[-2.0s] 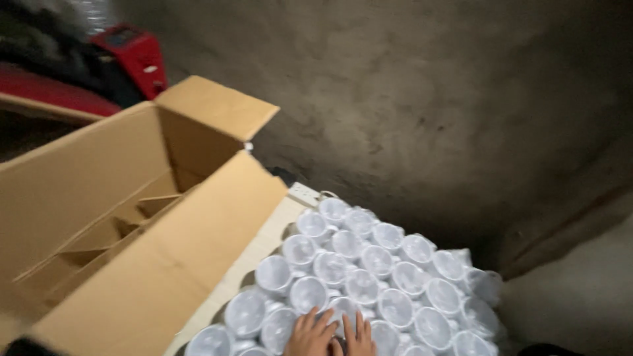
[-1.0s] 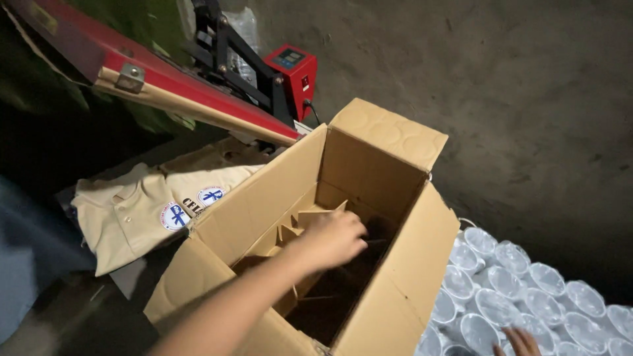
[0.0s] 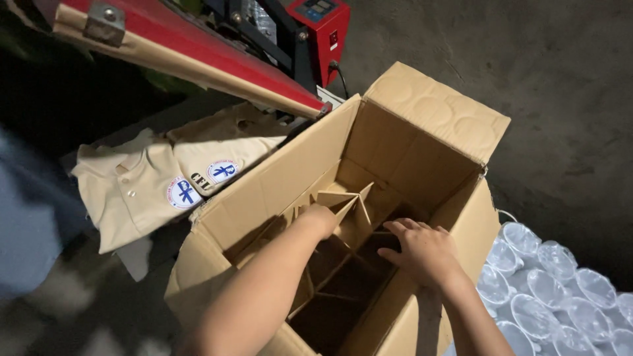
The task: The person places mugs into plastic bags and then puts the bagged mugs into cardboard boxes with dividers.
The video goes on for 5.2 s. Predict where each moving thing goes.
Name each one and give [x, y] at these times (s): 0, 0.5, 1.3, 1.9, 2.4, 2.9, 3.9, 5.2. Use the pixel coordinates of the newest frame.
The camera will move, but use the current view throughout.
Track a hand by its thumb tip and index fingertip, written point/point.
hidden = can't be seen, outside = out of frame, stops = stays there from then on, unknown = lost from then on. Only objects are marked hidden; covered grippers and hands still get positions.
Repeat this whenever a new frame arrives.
cardboard divider grid: [334, 252] [340, 253] [333, 258] [328, 259] [329, 257] [322, 250] [299, 259] [314, 232]
left hand: [321, 229]/[321, 226] [350, 226]/[350, 225] [325, 212]/[329, 213] [310, 209]/[327, 203] [333, 230]/[336, 228] [321, 242]/[324, 237] [302, 253]/[310, 238] [454, 308]/[483, 263]
right hand: [382, 252]/[387, 222] [390, 246]/[392, 224] [383, 222]/[390, 223] [366, 251]/[373, 253] [352, 247]/[359, 247] [337, 207]/[344, 206] outside outside/[527, 347]

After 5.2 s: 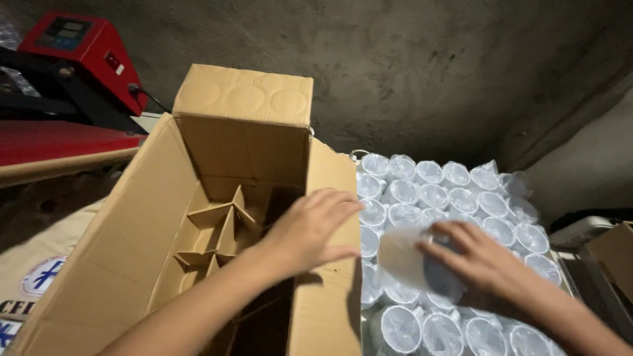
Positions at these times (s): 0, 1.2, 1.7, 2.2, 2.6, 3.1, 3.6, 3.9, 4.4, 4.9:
white mug in a plastic bag: [420, 263] [222, 170] [226, 177] [227, 186] [219, 185] [239, 173] [222, 176] [222, 178] [224, 178] [227, 172]
left hand: [354, 251]/[357, 205] [214, 183]/[198, 149] [217, 187]/[208, 162] [214, 190]/[213, 167] [217, 204]/[212, 180] [230, 201]/[210, 179] [237, 184]/[196, 160] [220, 176]/[216, 170] [223, 176]/[220, 171] [223, 167]/[223, 173]
right hand: [454, 303]/[414, 246] [230, 188]/[211, 145] [230, 182]/[213, 157] [235, 205]/[222, 173] [232, 197]/[214, 174] [227, 178]/[243, 145] [220, 157]/[235, 177] [228, 186]/[215, 153] [241, 193]/[219, 162] [241, 180]/[227, 169]

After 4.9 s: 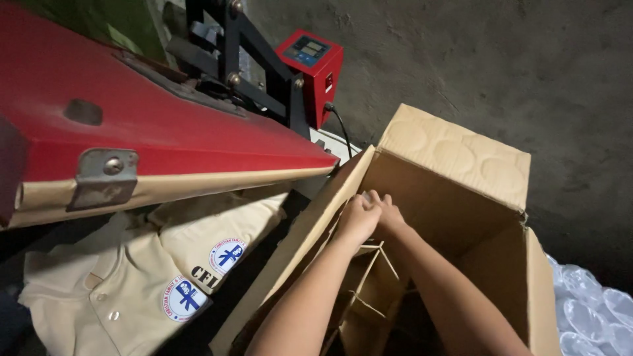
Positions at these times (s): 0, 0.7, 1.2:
white mug in a plastic bag: [367, 208] [360, 223] [362, 223]
left hand: [379, 207]/[369, 209] [370, 239]/[360, 221] [366, 236]/[360, 212]
right hand: [372, 217]/[361, 201] [369, 230]/[361, 208] [365, 233]/[359, 213]

